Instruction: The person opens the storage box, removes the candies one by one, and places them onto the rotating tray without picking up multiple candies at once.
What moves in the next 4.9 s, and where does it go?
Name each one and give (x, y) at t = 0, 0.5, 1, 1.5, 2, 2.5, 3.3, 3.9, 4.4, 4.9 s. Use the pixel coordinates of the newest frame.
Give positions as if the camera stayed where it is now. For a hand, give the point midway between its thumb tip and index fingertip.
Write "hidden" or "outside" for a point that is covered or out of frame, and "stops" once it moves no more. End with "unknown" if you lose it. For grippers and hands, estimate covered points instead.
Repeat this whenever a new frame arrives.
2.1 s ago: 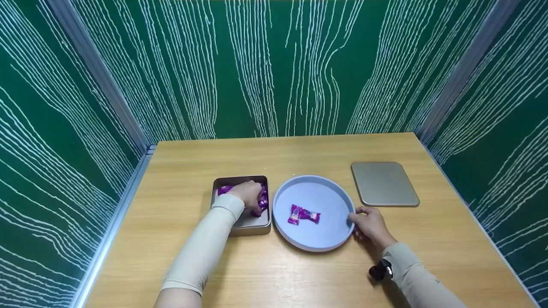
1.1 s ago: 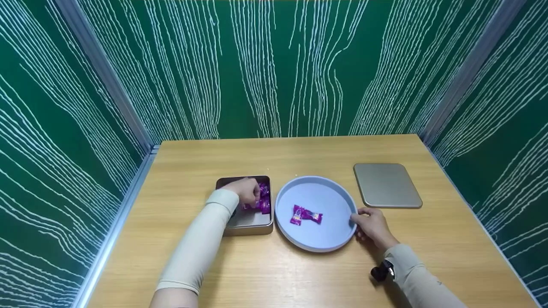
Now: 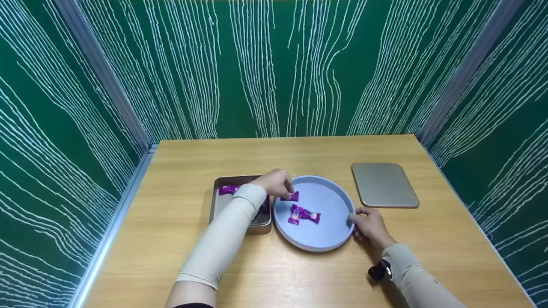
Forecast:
purple wrapped candy: (290, 197) (304, 205) stops
purple wrapped candy: hidden hidden hidden hidden hidden (265, 207) (265, 207) (264, 207) (262, 205) (259, 193)
left hand: (303, 195) (314, 203) (315, 206) (310, 194) (296, 186) (275, 186) (274, 202) (272, 203) (272, 202) (268, 193)
right hand: (360, 215) (361, 216) (361, 216) (361, 216) (360, 203) (359, 199) stops

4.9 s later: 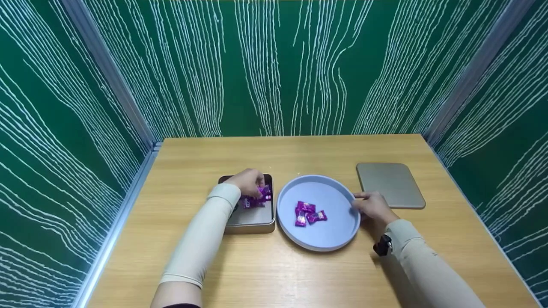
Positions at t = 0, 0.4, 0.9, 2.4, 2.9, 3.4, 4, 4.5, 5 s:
purple wrapped candy: (263, 192) (269, 183) (296, 189) (322, 202) stops
left hand: (272, 192) (280, 183) (307, 188) (329, 196) (300, 184) (274, 185) (271, 184) (272, 194) (274, 187)

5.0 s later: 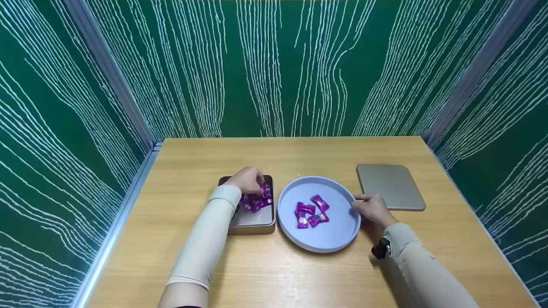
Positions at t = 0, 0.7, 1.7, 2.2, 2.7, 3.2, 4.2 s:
purple wrapped candy: (263, 187) (295, 183) (323, 212) stops
left hand: (274, 188) (305, 184) (331, 211) (334, 211) (312, 188) (280, 190) (271, 203)

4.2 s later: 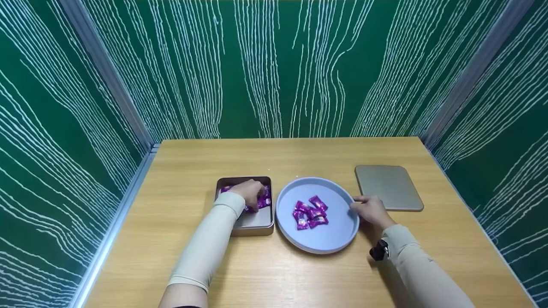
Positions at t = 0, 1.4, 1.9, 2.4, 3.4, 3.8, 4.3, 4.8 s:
purple wrapped candy: (258, 205) (279, 180) (306, 193) (314, 206) (309, 211) stops
left hand: (269, 204) (291, 181) (316, 193) (323, 205) (296, 187) (273, 192) (256, 204) (257, 206)

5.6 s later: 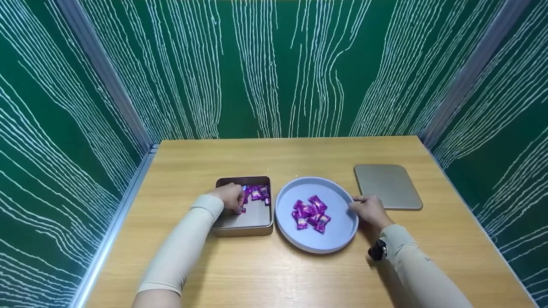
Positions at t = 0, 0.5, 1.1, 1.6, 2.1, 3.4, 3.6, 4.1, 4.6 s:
purple wrapped candy: (242, 210) (245, 195) (276, 187) (299, 195) (317, 210) (315, 226) stops
left hand: (250, 209) (255, 193) (286, 186) (308, 191) (322, 205) (292, 186) (279, 186) (265, 190) (257, 194)

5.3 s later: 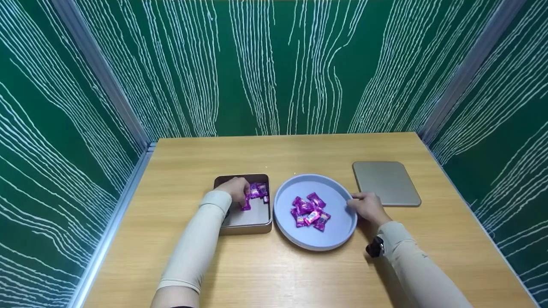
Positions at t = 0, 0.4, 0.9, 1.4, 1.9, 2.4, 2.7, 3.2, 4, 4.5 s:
purple wrapped candy: (246, 204) (248, 203) (258, 182) (284, 189) (308, 204) (314, 211) (314, 214) (316, 218) stops
left hand: (257, 202) (259, 197) (269, 183) (296, 188) (318, 197) (322, 205) (323, 203) (299, 187) (265, 188) (262, 191)

